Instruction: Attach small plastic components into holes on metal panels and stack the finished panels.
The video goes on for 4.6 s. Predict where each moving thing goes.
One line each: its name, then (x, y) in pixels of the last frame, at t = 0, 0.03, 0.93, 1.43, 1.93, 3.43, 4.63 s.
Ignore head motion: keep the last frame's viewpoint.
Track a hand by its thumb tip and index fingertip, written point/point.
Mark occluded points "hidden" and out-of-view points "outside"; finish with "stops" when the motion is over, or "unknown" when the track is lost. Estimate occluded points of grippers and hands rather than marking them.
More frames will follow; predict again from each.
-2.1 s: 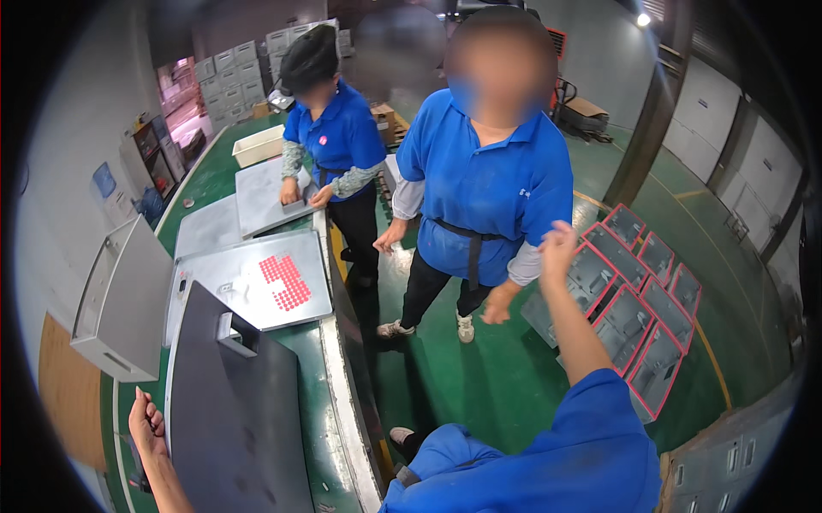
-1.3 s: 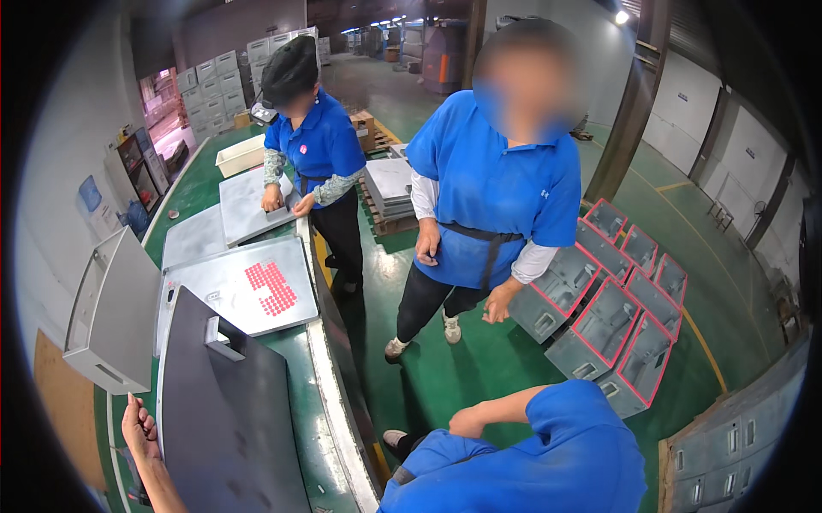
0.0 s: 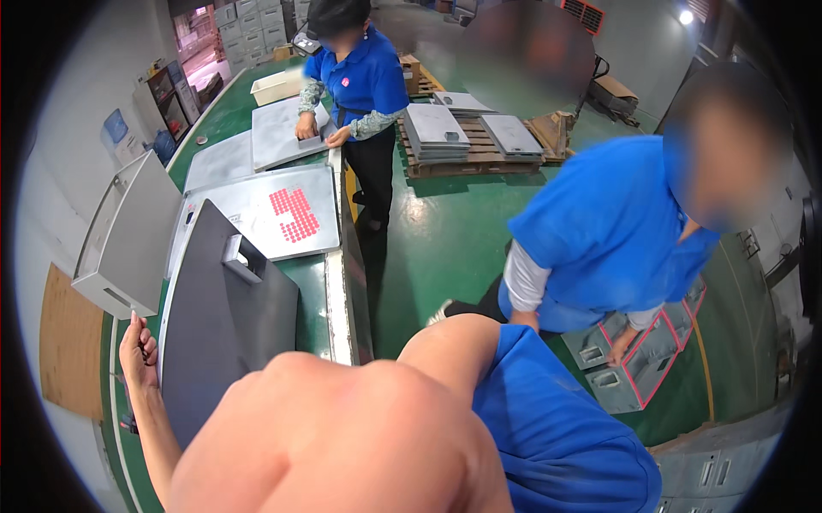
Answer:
large grey metal panel with recessed handle: (225, 321) (225, 320) (229, 373) (214, 429) (233, 438) (360, 398) (430, 205)
left hand: (129, 314)/(141, 323) (129, 314)/(141, 323) (139, 307)/(150, 315) (118, 325)/(133, 332) (290, 461)/(292, 454) (339, 393)/(337, 385) (381, 218)/(386, 221)
right hand: outside outside (193, 263)/(192, 274) (179, 323)/(161, 310) (179, 318)/(160, 307) (438, 310)/(425, 265) (485, 173)/(500, 162)

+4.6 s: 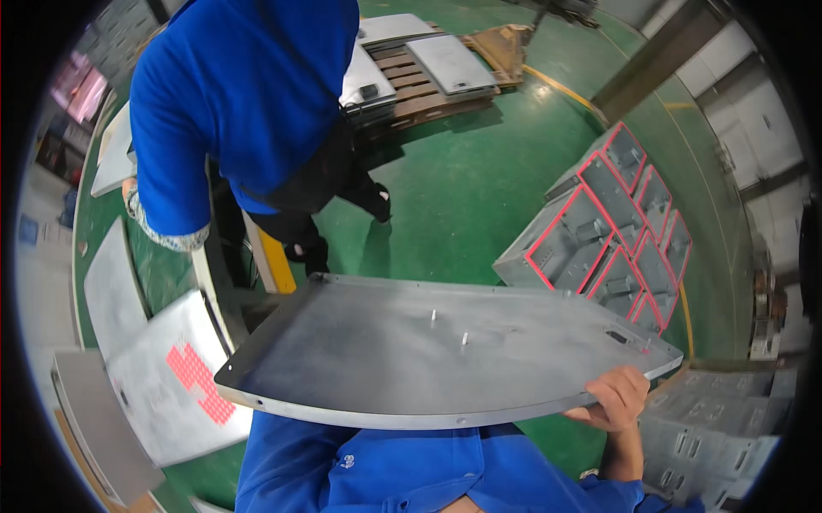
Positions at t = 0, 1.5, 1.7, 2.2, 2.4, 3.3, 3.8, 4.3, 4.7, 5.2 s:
large grey metal panel with recessed handle: (443, 349) (372, 233) (369, 217) (415, 197) (452, 171) (550, 109) (533, 54) (507, 14) (491, 21) (476, 26)
left hand: (357, 302)/(365, 296) (351, 240)/(362, 235) (364, 217)/(378, 214) (415, 201)/(430, 201) (438, 223)/(439, 218) (494, 159)/(499, 160) (487, 96)/(493, 99) (489, 55)/(491, 57) (484, 57)/(486, 60) (460, 50)/(463, 54)
right hand: (561, 403)/(593, 385) (473, 213)/(497, 186) (469, 190)/(497, 156) (565, 191)/(606, 167) (604, 200)/(639, 195) (647, 138)/(657, 144) (613, 52)/(620, 54) outside outside (520, 4)/(525, 6)

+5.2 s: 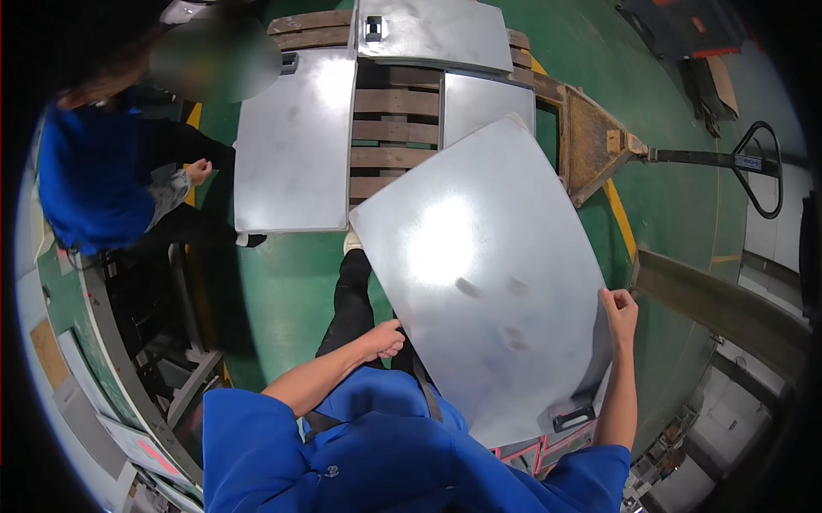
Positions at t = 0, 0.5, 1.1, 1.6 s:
large grey metal panel with recessed handle: (485, 282) (456, 262) (445, 239) (389, 170)
left hand: (403, 341)/(413, 330) (377, 312)/(386, 303) (362, 276)/(369, 270) (303, 191)/(304, 189)
right hand: (604, 293)/(607, 302) (558, 251)/(566, 264) (540, 221)/(548, 234) (487, 159)/(493, 174)

